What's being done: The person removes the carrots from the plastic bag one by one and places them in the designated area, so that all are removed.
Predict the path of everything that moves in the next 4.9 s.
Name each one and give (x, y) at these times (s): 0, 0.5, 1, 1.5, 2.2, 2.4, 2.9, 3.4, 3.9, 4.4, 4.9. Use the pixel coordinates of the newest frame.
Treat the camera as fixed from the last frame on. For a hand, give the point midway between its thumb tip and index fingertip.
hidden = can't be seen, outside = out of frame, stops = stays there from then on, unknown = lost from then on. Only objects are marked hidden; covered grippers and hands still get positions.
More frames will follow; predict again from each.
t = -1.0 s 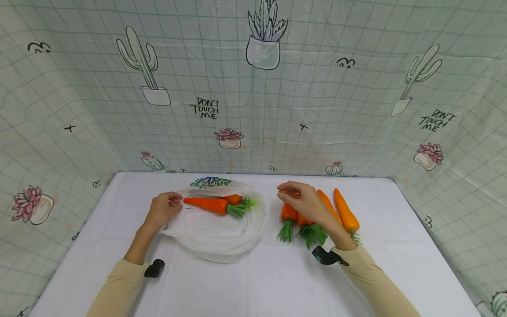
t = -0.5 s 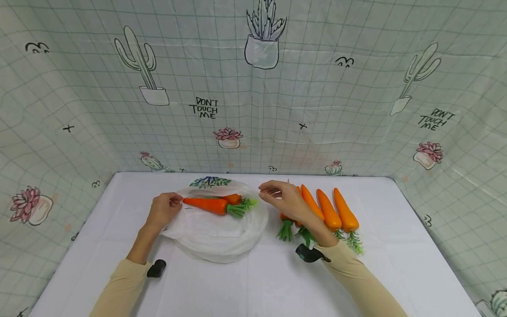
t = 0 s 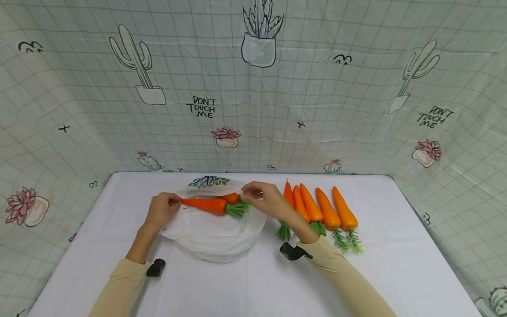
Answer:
red-orange carrot with green stalks: (207, 205) (207, 205) (206, 205) (207, 207) (208, 208) (209, 204) (214, 194) (224, 180) (242, 174) (258, 175) (274, 178)
right hand: (245, 195) (231, 201) (220, 205) (218, 207) (220, 209) (221, 207) (225, 201) (234, 190) (249, 184) (264, 184) (279, 187)

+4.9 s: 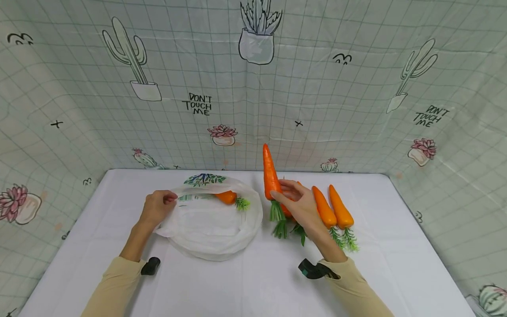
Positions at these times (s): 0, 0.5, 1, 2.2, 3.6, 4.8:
red-orange carrot with green stalks: (271, 176) (288, 179) (298, 190) (347, 198) (353, 214) (338, 212)
left hand: (179, 199) (179, 199) (178, 199) (179, 200) (179, 200) (191, 187)
right hand: (276, 186) (295, 189) (310, 193) (353, 199) (363, 214) (358, 210)

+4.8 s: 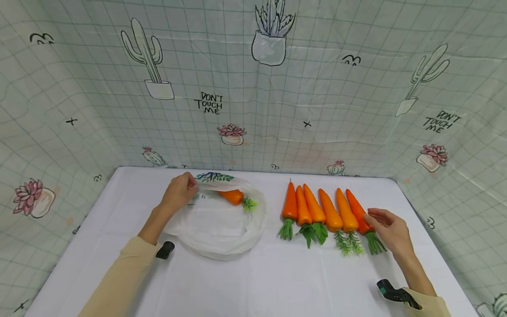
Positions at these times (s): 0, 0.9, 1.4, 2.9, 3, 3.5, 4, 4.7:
left hand: (199, 186) (212, 179) (214, 181) (214, 190) (214, 191) (213, 195) (215, 186) (215, 170)
right hand: (365, 212) (348, 206) (331, 204) (276, 197) (272, 196) (258, 199) (245, 200) (232, 206)

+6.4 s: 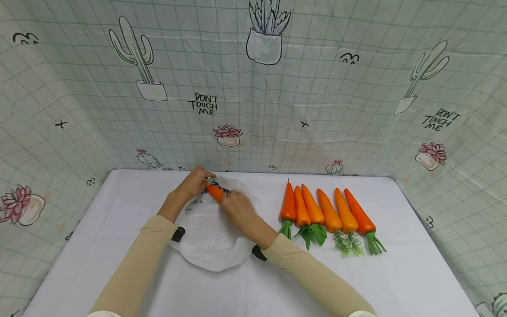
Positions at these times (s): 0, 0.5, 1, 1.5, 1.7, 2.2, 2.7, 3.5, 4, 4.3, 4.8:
orange carrot with feathery leaves: (216, 193) (215, 197) (220, 194) (227, 187) (230, 186) (242, 181) (256, 177) (288, 181) (313, 183) (328, 183) (350, 185)
left hand: (215, 180) (209, 176) (204, 175) (200, 181) (198, 183) (191, 187) (188, 194) (177, 207) (174, 216) (173, 221) (176, 221)
right hand: (229, 201) (229, 203) (230, 204) (232, 197) (235, 196) (247, 191) (261, 188) (293, 191) (318, 194) (332, 194) (353, 197)

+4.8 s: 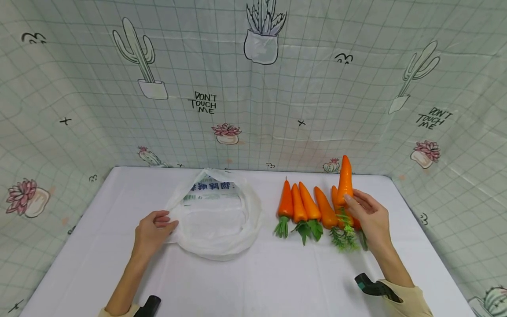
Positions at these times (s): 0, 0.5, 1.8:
orange carrot with feathery leaves: (345, 182) (365, 185) (369, 209)
right hand: (349, 193) (369, 195) (375, 216)

